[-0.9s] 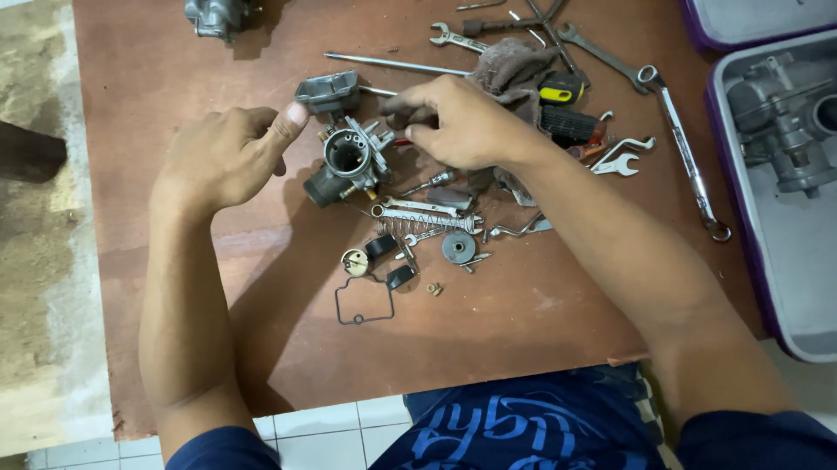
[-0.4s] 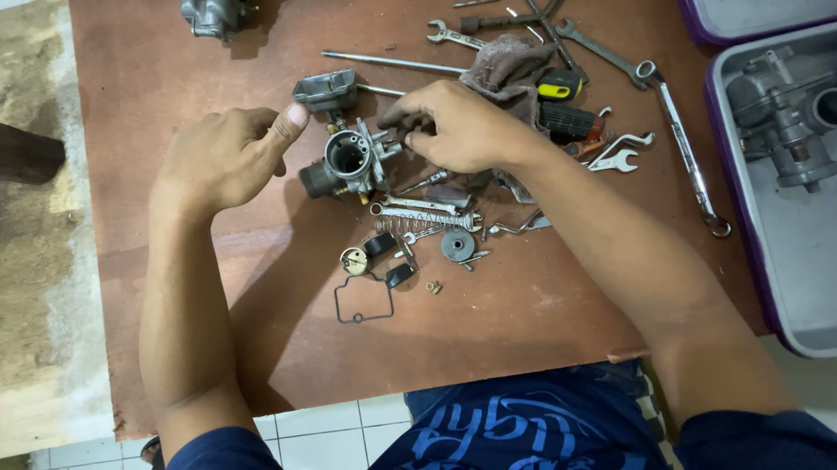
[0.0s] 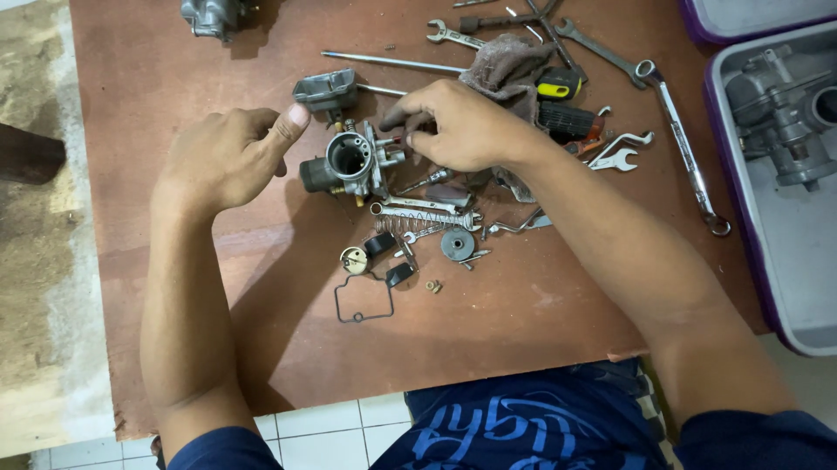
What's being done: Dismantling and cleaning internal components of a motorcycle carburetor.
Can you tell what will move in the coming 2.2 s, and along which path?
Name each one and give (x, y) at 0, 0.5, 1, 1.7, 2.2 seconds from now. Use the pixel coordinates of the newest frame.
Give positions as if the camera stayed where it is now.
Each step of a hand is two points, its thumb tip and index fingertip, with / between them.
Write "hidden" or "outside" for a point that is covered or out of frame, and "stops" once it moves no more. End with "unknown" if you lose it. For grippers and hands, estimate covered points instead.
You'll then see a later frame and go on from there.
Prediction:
left hand: (303, 111)/(277, 163) (305, 110)/(279, 159) (305, 110)/(278, 163) (319, 129)/(313, 142) (323, 132)/(300, 174)
right hand: (420, 141)/(387, 128) (421, 139)/(393, 126) (421, 164)/(393, 133) (398, 175)/(396, 144) (401, 178)/(396, 144)

